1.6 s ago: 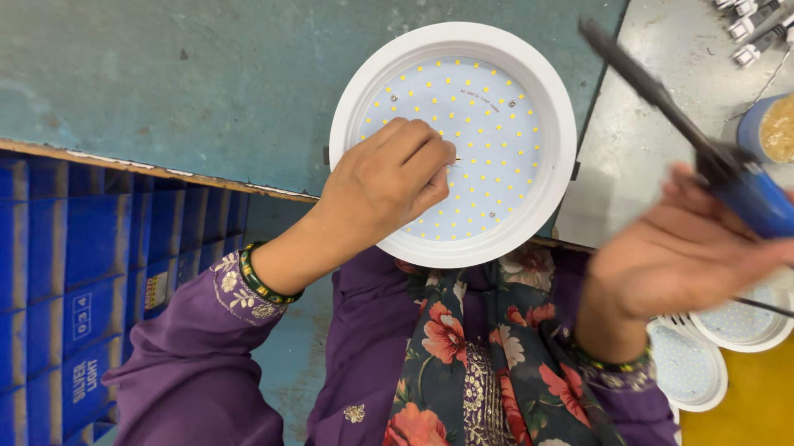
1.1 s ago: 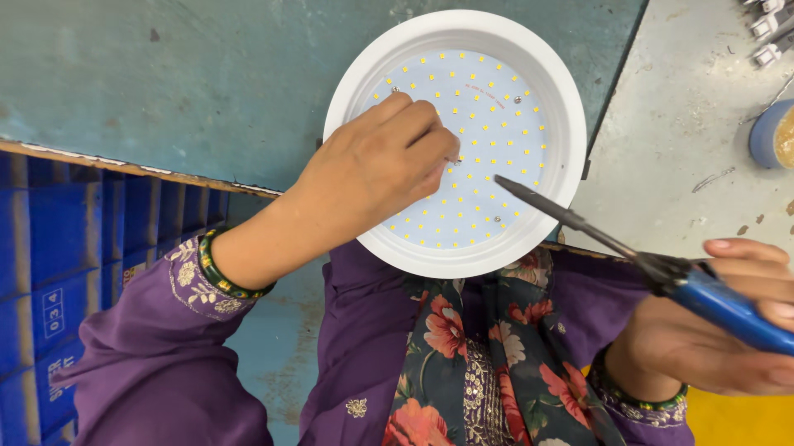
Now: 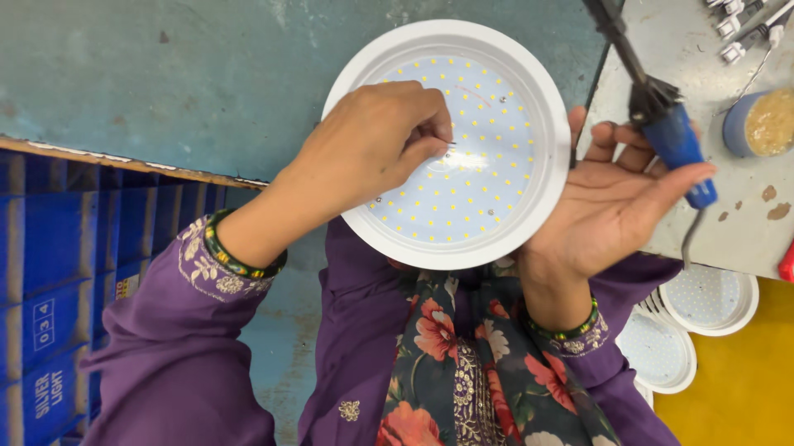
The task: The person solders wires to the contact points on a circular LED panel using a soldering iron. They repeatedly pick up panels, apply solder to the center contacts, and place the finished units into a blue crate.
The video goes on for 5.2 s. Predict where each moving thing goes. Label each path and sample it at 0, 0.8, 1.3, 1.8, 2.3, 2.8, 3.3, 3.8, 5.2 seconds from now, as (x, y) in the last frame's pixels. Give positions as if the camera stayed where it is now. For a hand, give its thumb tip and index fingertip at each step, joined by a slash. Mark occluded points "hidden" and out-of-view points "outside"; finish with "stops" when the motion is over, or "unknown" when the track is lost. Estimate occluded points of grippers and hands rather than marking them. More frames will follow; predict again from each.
blue-handled soldering iron: (655, 105) (698, 266) (655, 260) (593, 274) (588, 270) (581, 272) (619, 290) (705, 281) (721, 282)
round white LED panel: (447, 145) (451, 148) (455, 147) (454, 147) (454, 147) (455, 148) (457, 148) (441, 152) (461, 137)
left hand: (445, 149)/(437, 137) (436, 167)/(444, 152) (432, 174)/(440, 158) (432, 174)/(434, 162) (430, 177)/(436, 160) (429, 174)/(435, 160) (425, 176)/(432, 162) (468, 108)/(479, 29) (436, 58)/(397, 26)
right hand: (718, 180)/(655, 138) outside/(719, 288) (767, 344)/(717, 286) (668, 362)/(670, 302) (660, 358)/(666, 301) (638, 350)/(652, 301) (692, 378)/(669, 314) outside/(749, 306) outside/(734, 304)

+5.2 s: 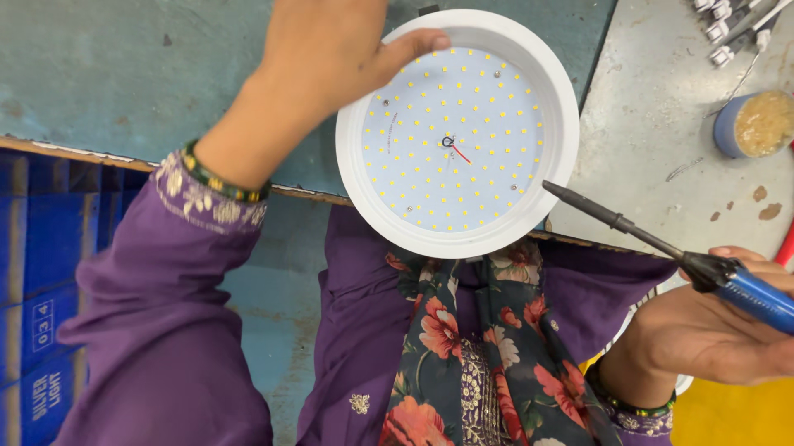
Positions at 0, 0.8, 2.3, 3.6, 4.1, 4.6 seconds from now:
blue-handled soldering iron: (712, 274) (743, 282) (632, 240) (615, 236) stops
round white LED panel: (457, 134) (493, 106) (495, 126) (486, 126) stops
left hand: (431, 57)/(394, 27) (499, 122)/(501, 102) (463, 138)/(480, 127) (469, 147)/(480, 129) stops
right hand: outside/(725, 295) outside/(741, 294) (708, 305)/(708, 271) (679, 310)/(696, 269) (683, 313)/(697, 275) (687, 313)/(700, 275)

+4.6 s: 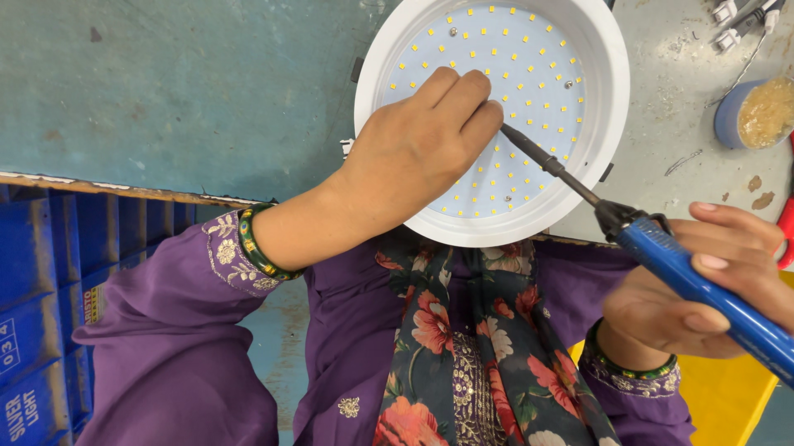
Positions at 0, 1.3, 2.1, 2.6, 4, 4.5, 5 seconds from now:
blue-handled soldering iron: (633, 232) (641, 227) (636, 228) (636, 227) (618, 259) (602, 256) (609, 259)
round white LED panel: (491, 109) (483, 116) (479, 116) (475, 118) stops
left hand: (469, 127)/(484, 110) (471, 120)/(472, 111) (469, 120)/(465, 116) (467, 124)/(473, 110) stops
right hand: (707, 316)/(717, 272) (728, 308)/(733, 261) (718, 311)/(729, 269) (724, 307)/(728, 259) (642, 311)/(679, 287) (622, 309)/(649, 287) (642, 289)/(667, 293)

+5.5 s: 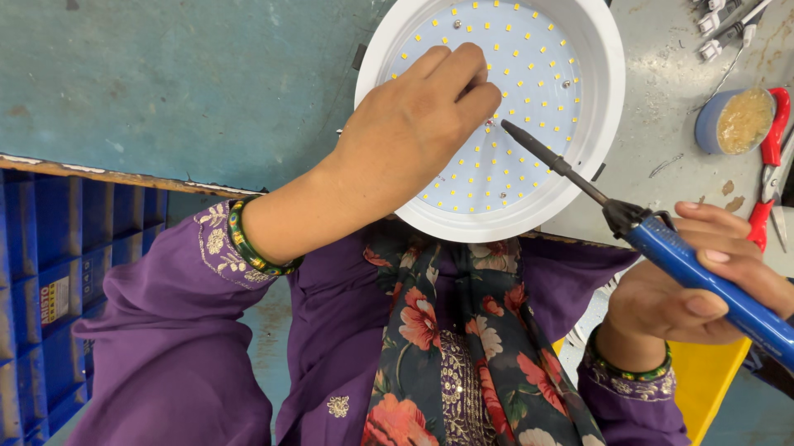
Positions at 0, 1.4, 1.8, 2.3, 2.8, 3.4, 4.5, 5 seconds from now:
blue-handled soldering iron: (643, 230) (734, 213) (718, 203) (721, 184) (687, 193) (689, 188) (709, 193) (714, 205)
round white LED panel: (489, 107) (567, 158) (536, 166) hidden hidden hidden hidden hidden
round white LED panel: hidden hidden hidden outside outside outside outside (568, 30)
left hand: (468, 113)/(471, 103) (443, 53)/(445, 5) (385, 50)/outside unknown
right hand: (705, 305)/(724, 266) outside/(765, 236) (787, 260)/(728, 247) (783, 234)/(715, 228) (763, 229)/(719, 222) (765, 227)/(723, 211) (767, 233)/(735, 220) (761, 243)/(748, 222)

